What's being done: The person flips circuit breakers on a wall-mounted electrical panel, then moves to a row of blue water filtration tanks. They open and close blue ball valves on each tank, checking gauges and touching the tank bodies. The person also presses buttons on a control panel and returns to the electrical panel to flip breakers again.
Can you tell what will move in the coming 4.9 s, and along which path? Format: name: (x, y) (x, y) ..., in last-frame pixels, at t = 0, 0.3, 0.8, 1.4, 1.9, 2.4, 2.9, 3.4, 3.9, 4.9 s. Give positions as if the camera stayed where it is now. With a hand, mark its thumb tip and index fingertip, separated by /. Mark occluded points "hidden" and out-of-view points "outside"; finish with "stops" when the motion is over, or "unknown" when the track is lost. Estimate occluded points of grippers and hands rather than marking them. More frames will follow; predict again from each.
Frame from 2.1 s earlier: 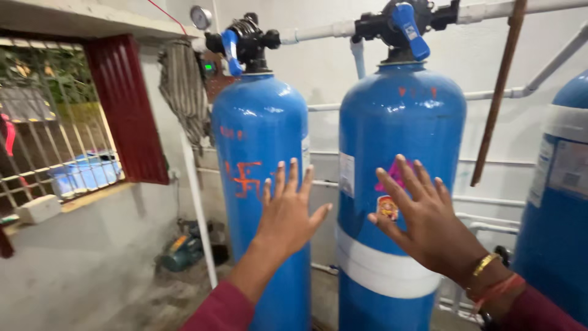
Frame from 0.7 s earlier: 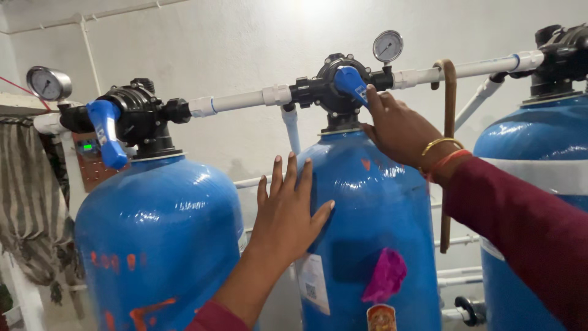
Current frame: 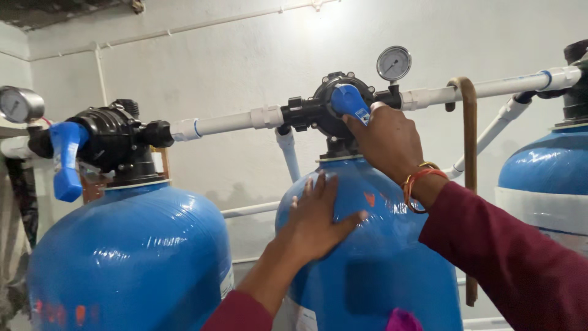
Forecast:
blue valve lever handle: (356, 109) (361, 108) (358, 110) (354, 109) (339, 120) (338, 103) (339, 103) (339, 105) (342, 109) (339, 115)
left hand: (365, 217)/(331, 172) (382, 216)/(347, 174) (376, 207)/(349, 178) (386, 214)/(364, 181) (312, 164)/(311, 154) (356, 101)/(324, 102) (345, 118)/(324, 97) (334, 127)/(321, 94) (340, 142)/(325, 126) (257, 327)/(255, 304)
right hand: (347, 119)/(370, 130) (350, 118)/(372, 132) (347, 118)/(366, 130) (332, 102)/(337, 122) (401, 173)/(405, 173) (390, 191)/(394, 194) (396, 191)/(399, 197) (398, 192)/(400, 196) (398, 194)/(399, 197) (402, 202)/(413, 202)

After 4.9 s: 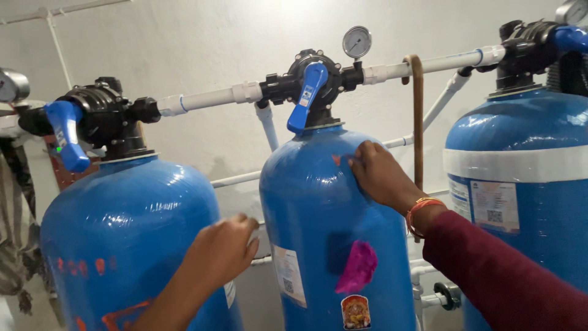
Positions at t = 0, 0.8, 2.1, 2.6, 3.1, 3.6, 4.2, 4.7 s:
blue valve lever handle: (66, 135) (66, 135) (66, 135) (66, 135) (66, 135) (67, 121) (64, 120) (55, 122)
left hand: (255, 240)/(253, 230) (318, 107)/(305, 110) (306, 118)/(284, 107) (190, 209)/(186, 205) (22, 231)/(13, 218) (90, 248)/(74, 208) (65, 237)/(62, 204) (57, 233)/(56, 214)
right hand: (351, 158)/(360, 158) (347, 156)/(370, 165) (352, 143)/(364, 164) (279, 174)/(285, 175) (92, 201)/(100, 188) (50, 141)/(95, 135) (54, 122)/(90, 146) (37, 122)/(56, 139)

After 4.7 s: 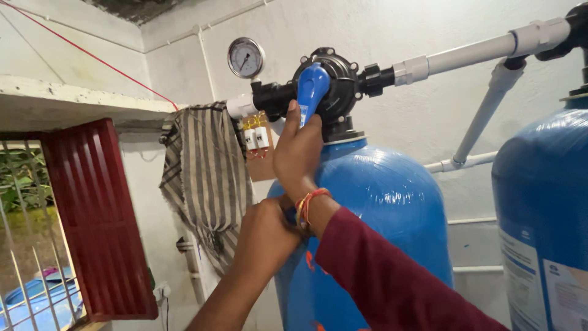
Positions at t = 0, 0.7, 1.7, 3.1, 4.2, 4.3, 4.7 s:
blue valve lever handle: (309, 100) (298, 112) stops
left hand: (313, 227)/(304, 205) (319, 228)/(309, 199) outside unknown
right hand: (293, 101)/(294, 123) (299, 148)/(292, 167) outside unknown

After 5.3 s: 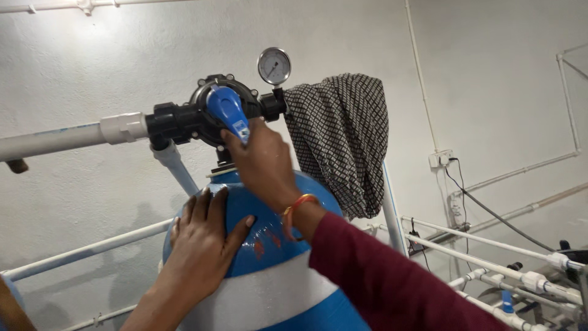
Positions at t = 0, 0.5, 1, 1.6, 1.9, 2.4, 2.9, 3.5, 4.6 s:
blue valve lever handle: (234, 118) (216, 117) (205, 139) (205, 139) (205, 139) (205, 139) hidden hidden hidden
left hand: (247, 223)/(218, 192) (225, 250)/(232, 222) (239, 243)/(236, 218) outside/(203, 316) outside outside unknown
right hand: (225, 132)/(245, 141) (191, 105)/(193, 123) (194, 180)/(191, 199) outside outside outside unknown

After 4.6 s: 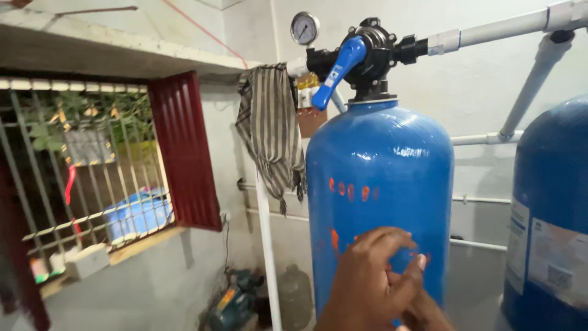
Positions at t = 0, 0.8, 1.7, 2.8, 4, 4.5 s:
blue valve lever handle: (337, 73) (343, 64) (347, 62) (335, 51) (332, 52) (329, 51)
left hand: (424, 261)/(413, 242) (354, 94)/(328, 73) (343, 79)/(336, 76) (328, 63)/(325, 46) (336, 68)/(326, 45) (326, 90)/(326, 38)
right hand: (402, 289)/(385, 281) (364, 129)/(374, 111) (374, 112)/(379, 115) stops

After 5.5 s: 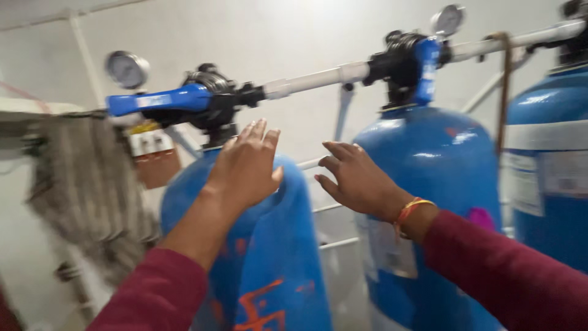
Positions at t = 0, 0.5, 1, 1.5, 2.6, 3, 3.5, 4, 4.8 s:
blue valve lever handle: (425, 72) (425, 72) (413, 64) (400, 66) (391, 52) (403, 51) (403, 51) (403, 51) hidden
left hand: (279, 169)/(274, 128) (421, 102)/(393, 79) (411, 83)/(390, 78) (383, 88)/(376, 73) (360, 60)/(376, 43) (382, 91)/(400, 50) (385, 130)/(404, 102) (547, 118)/(576, 79) outside
right hand: (318, 177)/(322, 164) (451, 133)/(452, 119) (437, 126)/(435, 121) (438, 125)/(435, 122) (439, 127)/(436, 123) (441, 124)/(437, 122) (452, 129)/(453, 121) outside outside

